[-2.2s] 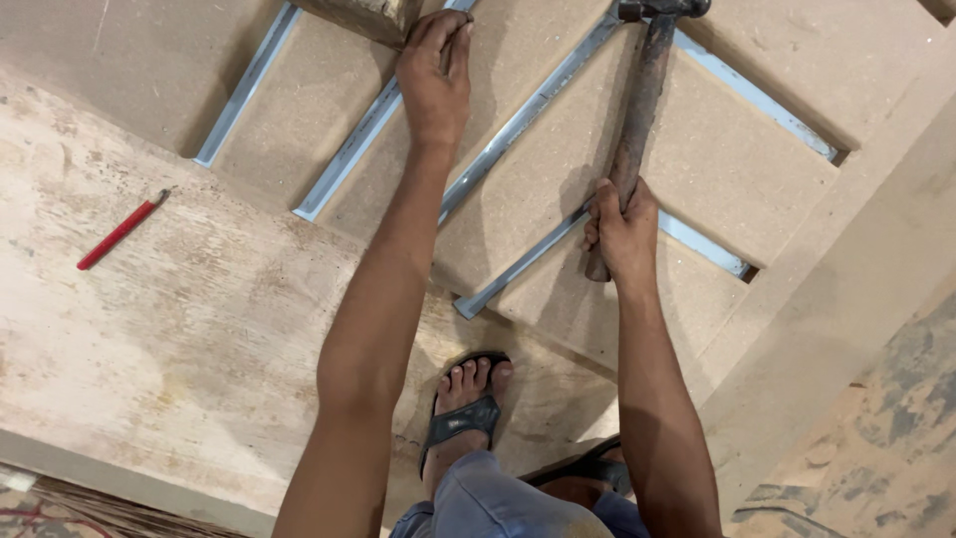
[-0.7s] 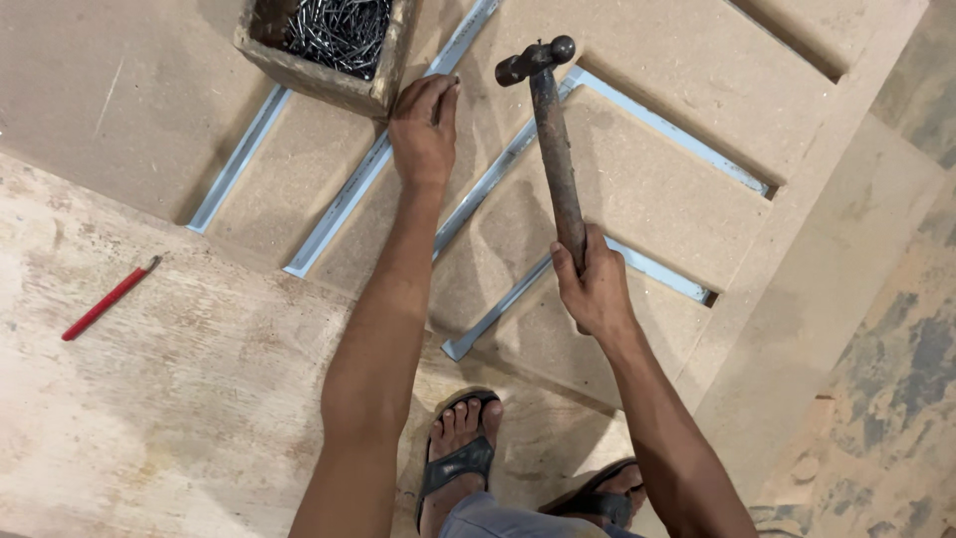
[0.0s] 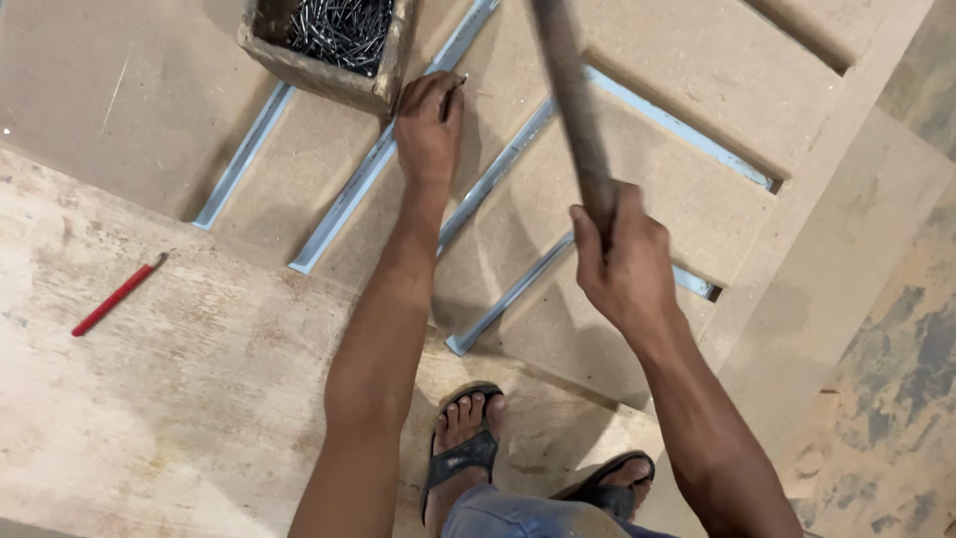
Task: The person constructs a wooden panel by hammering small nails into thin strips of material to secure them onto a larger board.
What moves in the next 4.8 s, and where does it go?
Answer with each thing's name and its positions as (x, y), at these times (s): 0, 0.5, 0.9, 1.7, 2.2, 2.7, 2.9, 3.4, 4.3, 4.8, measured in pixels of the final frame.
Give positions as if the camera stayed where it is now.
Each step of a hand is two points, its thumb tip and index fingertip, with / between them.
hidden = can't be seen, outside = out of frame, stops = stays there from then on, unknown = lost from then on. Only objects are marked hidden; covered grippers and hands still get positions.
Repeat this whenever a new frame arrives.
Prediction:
ball-peen hammer with wooden handle: (575, 105) (621, 81) (627, 79) (574, 87) (799, 120) (640, 161) (599, 108) (589, 140) (596, 138) (525, 172)
wooden box of nails: (329, 42) (329, 42) (329, 42) (329, 42) (329, 42) (329, 42) (329, 42) (329, 42) (329, 42) (354, 68)
left hand: (459, 93)/(455, 82) (453, 94)/(451, 84) (455, 88)/(452, 81) (418, 219)/(422, 180) (419, 222)/(423, 184) (418, 225)/(420, 185) (417, 222)/(420, 183) (414, 214)/(419, 176) (417, 213)/(420, 175) (414, 202)/(417, 169)
right hand: (578, 217)/(596, 209) (578, 224)/(601, 215) (584, 221)/(608, 207) (574, 222)/(593, 215) (597, 244)/(608, 239) (556, 250)/(569, 237) (580, 235)/(594, 232) (543, 253)/(564, 230) (559, 240)/(585, 227) (533, 243)/(545, 237)

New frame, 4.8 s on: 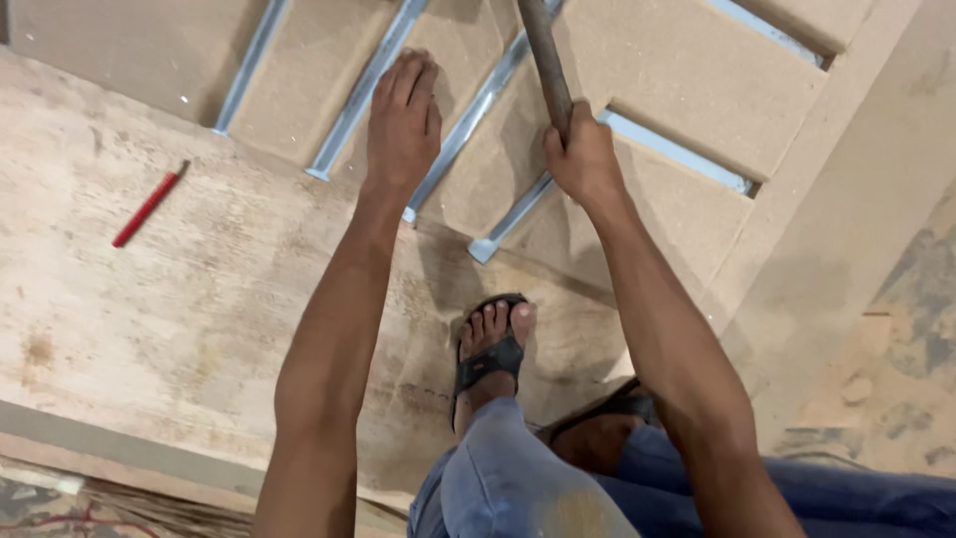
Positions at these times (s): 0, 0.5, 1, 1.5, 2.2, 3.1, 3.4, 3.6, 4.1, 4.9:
ball-peen hammer with wooden handle: (545, 60) (615, 84) (710, 134) (767, 208) (823, 248) (810, 265) (874, 266) (838, 243) stops
wooden box of nails: outside outside (399, 38) stops
small nail: hidden hidden hidden hidden (455, 112) (786, 162) (784, 162) (784, 166) (783, 170) hidden
left hand: (430, 96)/(432, 56) outside (432, 52)/(418, 54) (400, 67)/(390, 43) (500, 92)/(505, 91) (777, 168)/(782, 162) (774, 167)/(777, 159) (776, 171)/(781, 161) (774, 172)/(781, 163) (745, 177)/(764, 164)
right hand: (556, 139)/(568, 134) (591, 176)/(594, 183) (646, 196)/(656, 209) (700, 244)/(702, 255) (757, 278)/(756, 287) (769, 306)/(764, 310) (832, 319)/(852, 317) (811, 307)/(829, 309) (799, 305)/(814, 313) (797, 307)/(818, 310)

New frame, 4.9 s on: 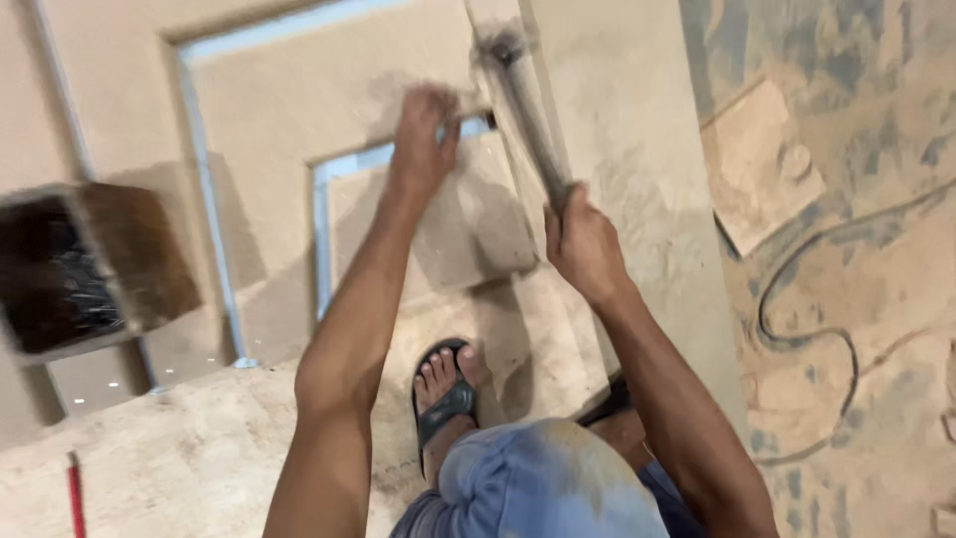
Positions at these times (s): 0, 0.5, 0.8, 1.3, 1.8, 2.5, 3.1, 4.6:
ball-peen hammer with wooden handle: (535, 134) (538, 125) (526, 161) (553, 95) (677, 203) (585, 156) (556, 139) (532, 151)
left hand: (462, 126)/(460, 107) (440, 222)/(443, 190) (442, 227)/(445, 197) (441, 227)/(443, 196) (442, 230)/(446, 198) (433, 227)/(443, 196) stops
right hand: (558, 209)/(576, 197) (554, 210)/(576, 199) (558, 213)/(578, 194) (562, 212)/(584, 190) (580, 211)/(599, 195) (568, 222)/(586, 203) (547, 203)/(566, 190) (532, 202)/(546, 198)

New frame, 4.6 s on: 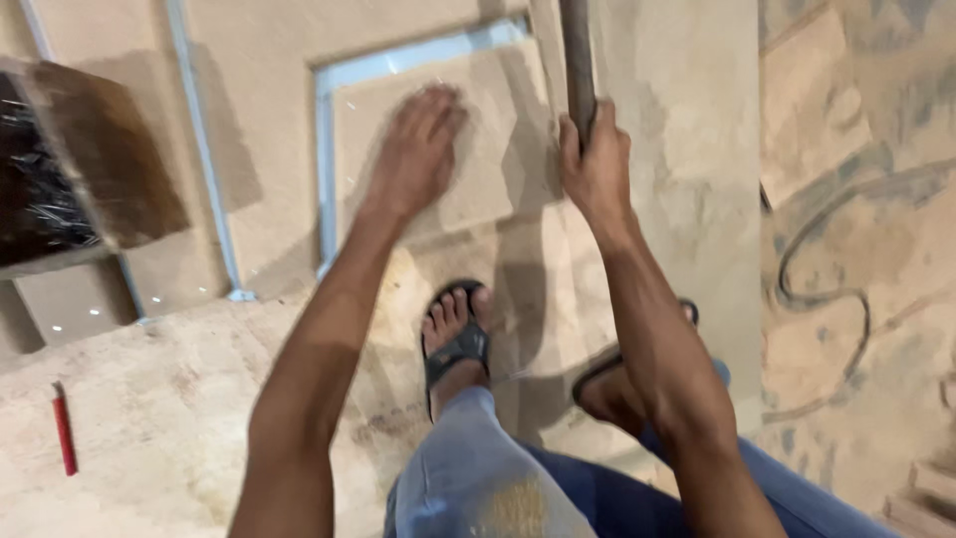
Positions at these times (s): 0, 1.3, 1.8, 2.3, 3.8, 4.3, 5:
ball-peen hammer with wooden handle: (577, 60) (451, 89) (455, 81) (454, 85) (434, 29) outside (391, 79)
small nail: hidden (295, 49) (354, 16) (355, 18) (364, 23) (356, 30) hidden
left hand: (451, 143)/(467, 110) (292, 55)/(280, 44) (354, 23)/(345, 14) (360, 27)/(351, 17) (359, 42)/(356, 29) (313, 158)/(299, 119) (315, 152)/(297, 112)
right hand: (571, 123)/(588, 120) (436, 132)/(443, 148) (436, 125)/(446, 144) (446, 132)/(453, 141) (468, 137)/(492, 131) (471, 130)/(494, 119) (438, 151)/(454, 126)

